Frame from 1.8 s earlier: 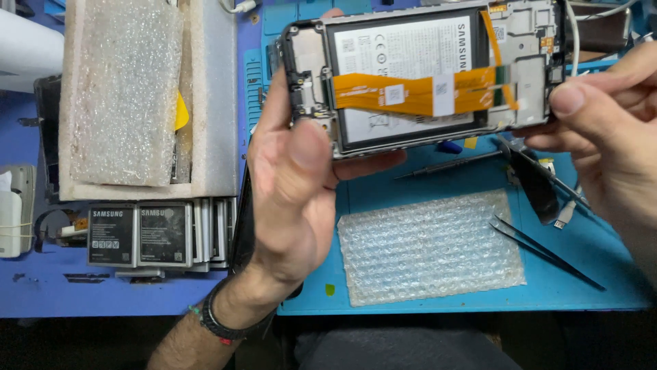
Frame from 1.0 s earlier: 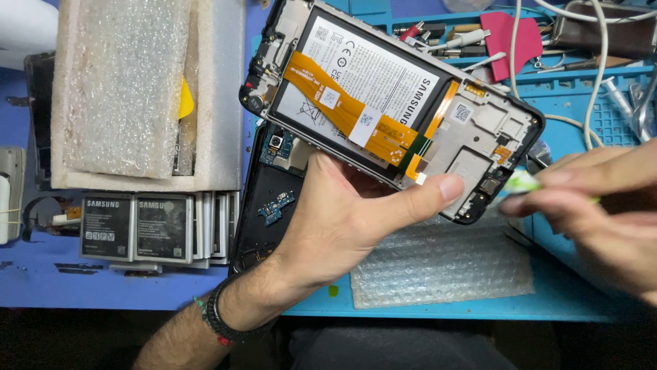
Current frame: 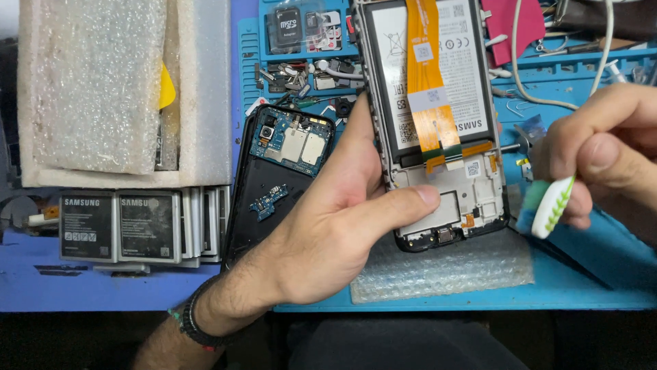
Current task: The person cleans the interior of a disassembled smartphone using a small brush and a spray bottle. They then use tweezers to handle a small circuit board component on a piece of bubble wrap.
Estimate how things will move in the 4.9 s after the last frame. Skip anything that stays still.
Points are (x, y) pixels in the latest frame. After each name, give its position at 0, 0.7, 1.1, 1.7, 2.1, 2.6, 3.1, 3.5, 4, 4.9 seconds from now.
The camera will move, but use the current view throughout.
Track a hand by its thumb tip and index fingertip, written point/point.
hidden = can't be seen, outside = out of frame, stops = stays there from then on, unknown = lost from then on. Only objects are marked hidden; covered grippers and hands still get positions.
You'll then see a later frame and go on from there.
opened phone frame with battery and orange flex cable: (433, 98) (438, 113) (444, 118) (450, 115) (450, 111) (402, 84) (364, 93) (374, 100) (370, 97) (380, 95)
green and white toothbrush: (552, 206) (502, 219) (509, 216) (515, 199) (503, 232) (536, 154) (514, 154) (525, 156) (526, 145) (495, 173)
left hand: (432, 190)/(425, 74) (433, 194)/(436, 92) (436, 200)/(435, 90) (435, 197)/(424, 78) (435, 192)/(418, 75) (422, 158)/(365, 74) (418, 168)/(371, 97) (426, 174)/(381, 95) (428, 175)/(386, 99) (429, 175)/(392, 89)
right hand: (584, 150)/(554, 159) (522, 147)/(516, 155) (538, 125)/(530, 121) (526, 146)/(515, 167) (525, 160)/(517, 161) (564, 144)/(550, 129) (524, 156)/(528, 149) (530, 136)/(536, 149) (523, 148)/(529, 139) (521, 143)/(525, 150)

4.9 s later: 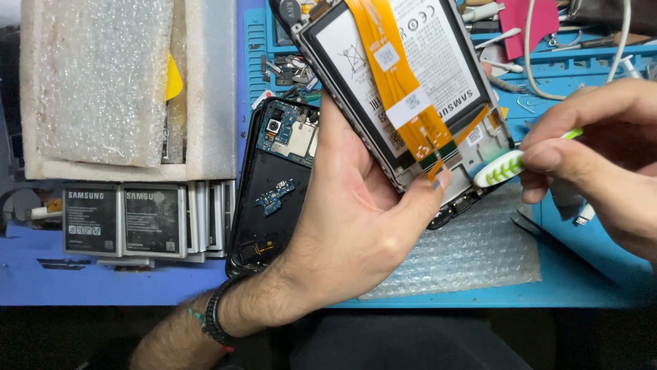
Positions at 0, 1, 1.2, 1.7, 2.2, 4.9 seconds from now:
opened phone frame with battery and orange flex cable: (395, 84) (442, 115) (452, 135) (456, 139) (471, 155) (485, 204)
green and white toothbrush: (505, 166) (606, 109) (537, 213) (536, 193) (507, 210) hidden
left hand: (445, 167)/(408, 78) (456, 202)/(440, 76) (449, 201)/(458, 93) (470, 172)/(449, 105) (475, 201)/(462, 103) (485, 237)/(486, 127)
right hand: (533, 136)/(537, 144) (628, 87)/(605, 100) (567, 177)/(547, 170) (573, 174)/(553, 160) (562, 159)/(542, 152) unknown

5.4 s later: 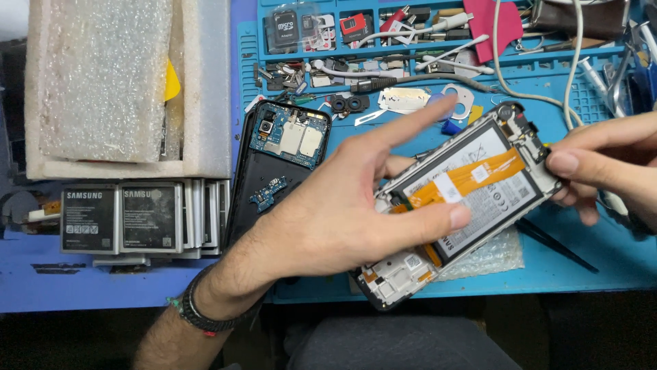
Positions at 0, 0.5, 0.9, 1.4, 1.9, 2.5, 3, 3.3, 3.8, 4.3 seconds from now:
opened phone frame with battery and orange flex cable: (459, 203) (412, 84) (353, 97) (364, 104) (373, 105) (332, 95) (351, 102) (349, 101) (346, 101) (337, 99)
green and white toothbrush: hidden hidden (537, 173) (583, 159) (545, 158) (526, 164) (458, 162) (463, 160) (435, 205) (542, 89)
left hand: (461, 217)/(460, 94) (379, 135)/(361, 36) (404, 104)/(410, 74) (410, 108)/(408, 81) (425, 122)/(431, 101) (426, 148)/(419, 130) (433, 155)/(429, 149) (435, 156)/(437, 132) (433, 153)/(430, 143) (433, 153)/(428, 128)
right hand: (550, 163)/(535, 170) (542, 144)/(523, 166) (558, 176)/(543, 149) (543, 118)/(511, 127) (542, 108)/(519, 117) (573, 124)/(548, 127) (500, 119)/(490, 146) (497, 147)/(482, 148) (491, 154)/(475, 158) (559, 111)/(552, 77)

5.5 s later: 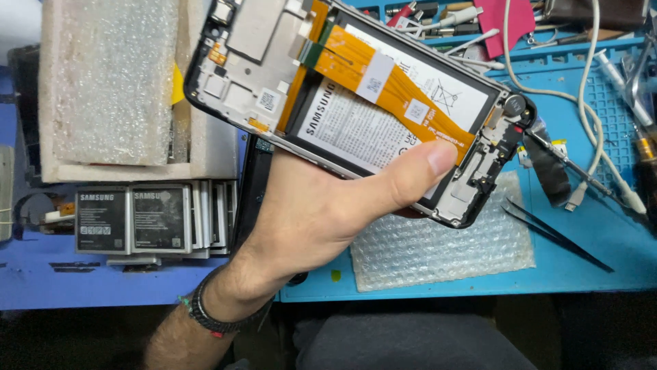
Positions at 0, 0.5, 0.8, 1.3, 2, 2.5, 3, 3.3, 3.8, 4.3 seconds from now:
opened phone frame with battery and orange flex cable: (359, 98) (338, 122) (363, 133) (480, 214) (330, 20) (343, 42) (315, 87) stops
small blue circuit board: (268, 200) (268, 200) (268, 200) (268, 200) (268, 200) (268, 200) (268, 200) (268, 200) (250, 198) (313, 194)
left hand: (444, 151)/(449, 115) (428, 138)/(430, 118) (433, 151)/(448, 141) (539, 311)/(561, 265) (383, 330)/(392, 318) (378, 335)/(390, 315) (357, 334)/(371, 324) (357, 328)/(367, 324) (353, 328)/(363, 328) (351, 335)/(361, 324)

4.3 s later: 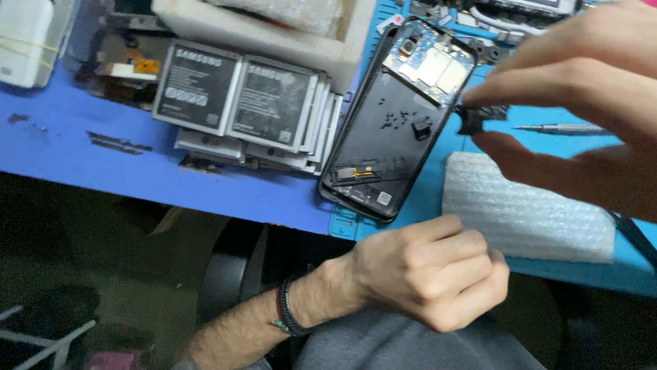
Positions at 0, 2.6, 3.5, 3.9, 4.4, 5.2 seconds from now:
small blue circuit board: (480, 116) (601, 194) (575, 177) (575, 177) (573, 175) (571, 170)
left hand: (502, 268)/(485, 268) (610, 196)/(611, 201) (614, 185)/(606, 170) (606, 180)/(603, 168) (614, 181)/(606, 169) (609, 174)/(603, 164)
right hand: (445, 141)/(442, 119) (627, 264)/(608, 222) (555, 233)/(571, 162) (556, 234)/(568, 163) (556, 226)/(572, 157) (567, 218)/(581, 161)

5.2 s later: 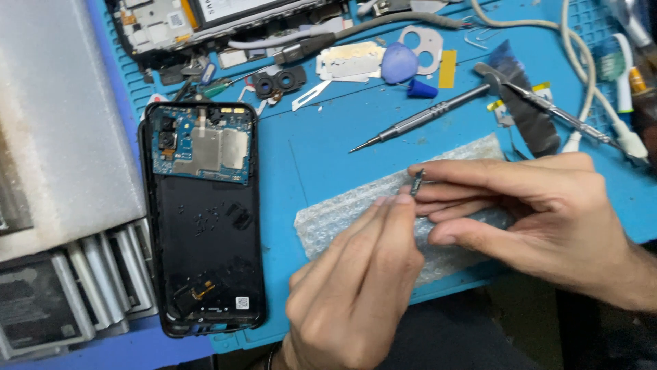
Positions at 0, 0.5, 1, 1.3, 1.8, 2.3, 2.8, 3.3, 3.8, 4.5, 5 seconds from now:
small blue circuit board: (417, 184) (423, 182) (433, 186) (444, 194) (451, 200) (442, 214) (433, 214) (425, 218) (414, 241) (410, 223) (408, 222)
black curved tweezers: (518, 152) (518, 152) (518, 152) (518, 152) (600, 126) (571, 104) stops
thin silver metal tool: hidden hidden hidden hidden hidden hidden hidden hidden (587, 210) (506, 191) (492, 212)
left hand: (408, 229)/(411, 204) (398, 204)/(412, 189) (397, 205)/(424, 196) (408, 216)/(430, 207) (419, 220)/(438, 214) (415, 240)/(434, 222) (401, 243)/(424, 227) (384, 240)/(410, 236) (357, 236)/(397, 235) (351, 220)/(393, 233) (359, 224)/(394, 228)

